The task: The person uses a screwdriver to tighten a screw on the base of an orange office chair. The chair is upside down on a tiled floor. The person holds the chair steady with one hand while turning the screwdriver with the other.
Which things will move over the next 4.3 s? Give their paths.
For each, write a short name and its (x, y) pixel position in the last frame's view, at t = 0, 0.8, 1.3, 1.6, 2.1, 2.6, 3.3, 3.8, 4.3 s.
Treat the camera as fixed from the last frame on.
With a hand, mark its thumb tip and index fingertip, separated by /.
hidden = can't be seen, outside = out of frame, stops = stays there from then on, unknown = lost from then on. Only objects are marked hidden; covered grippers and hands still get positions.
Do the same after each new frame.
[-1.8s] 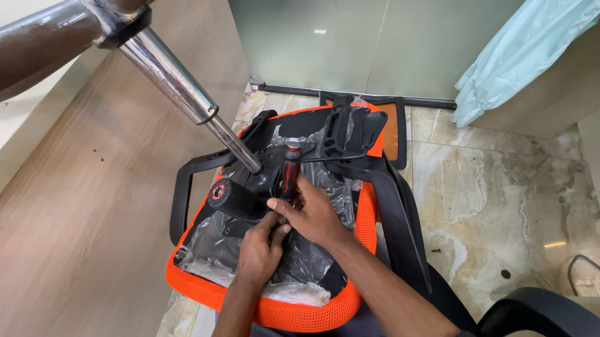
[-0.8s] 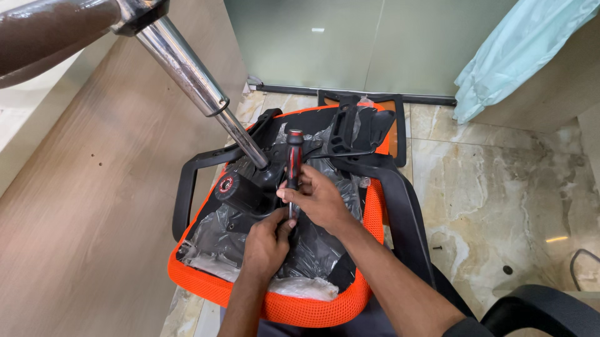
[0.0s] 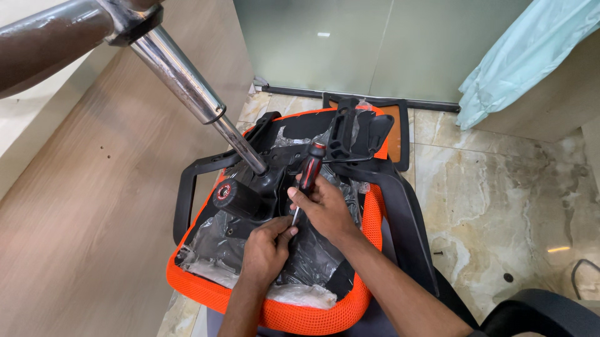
right hand: (292, 192)/(296, 180) (285, 205)/(293, 179) (287, 206)/(288, 186) (289, 202)/(287, 183) (288, 204)/(291, 182) (288, 203)/(292, 185) (294, 201)/(290, 185) stops

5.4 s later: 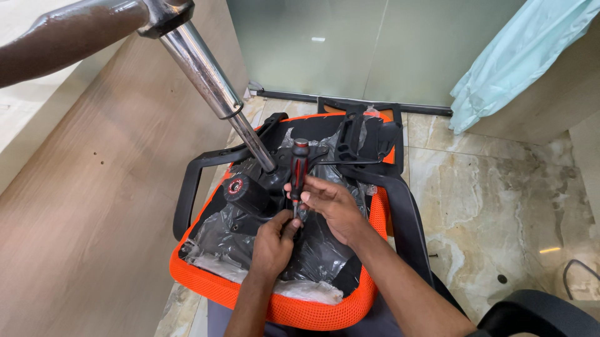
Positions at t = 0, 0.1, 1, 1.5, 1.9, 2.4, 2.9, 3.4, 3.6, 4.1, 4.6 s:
red and black screwdriver: (298, 179) (300, 181) (306, 177) (305, 177) (303, 178) (302, 177) (319, 182) (309, 179) stops

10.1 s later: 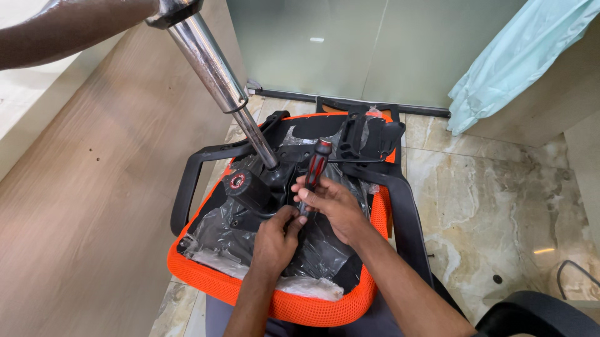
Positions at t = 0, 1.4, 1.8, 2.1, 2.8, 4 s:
right hand: (305, 194)/(301, 182) (301, 199)/(296, 182) (298, 202)/(296, 188) (296, 207)/(296, 195) (303, 198)/(299, 182) (306, 197)/(301, 177)

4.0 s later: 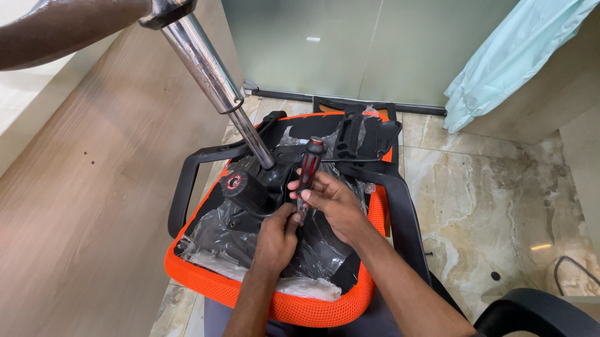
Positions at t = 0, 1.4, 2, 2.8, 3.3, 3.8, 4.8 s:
red and black screwdriver: (307, 176) (311, 177) (307, 177) (319, 181) (318, 180) (320, 178) (313, 180)
right hand: (304, 196)/(300, 175) (296, 198)/(298, 182) (301, 196)/(296, 185) (295, 202)/(300, 192) (299, 198)/(303, 182) (298, 196)/(298, 184) (297, 199)/(296, 184)

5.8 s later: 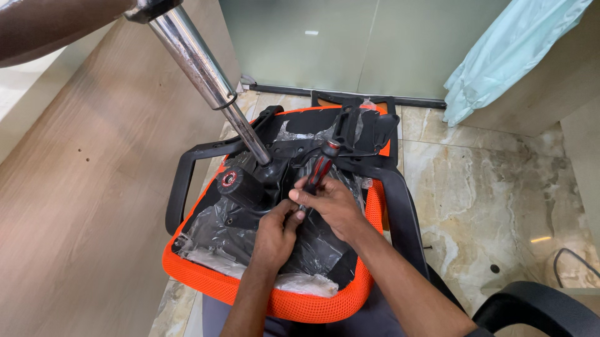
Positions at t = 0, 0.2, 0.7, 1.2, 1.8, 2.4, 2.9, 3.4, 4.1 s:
red and black screwdriver: (316, 175) (304, 175) (303, 172) (310, 175) (315, 175) (306, 175) stops
right hand: (292, 194)/(296, 183) (303, 193)/(297, 171) (298, 195)/(296, 173) (298, 194)/(299, 171) (296, 190)/(300, 180) (304, 193)/(298, 176) (300, 195)/(292, 178) (298, 196)/(294, 179) (298, 193)/(298, 183)

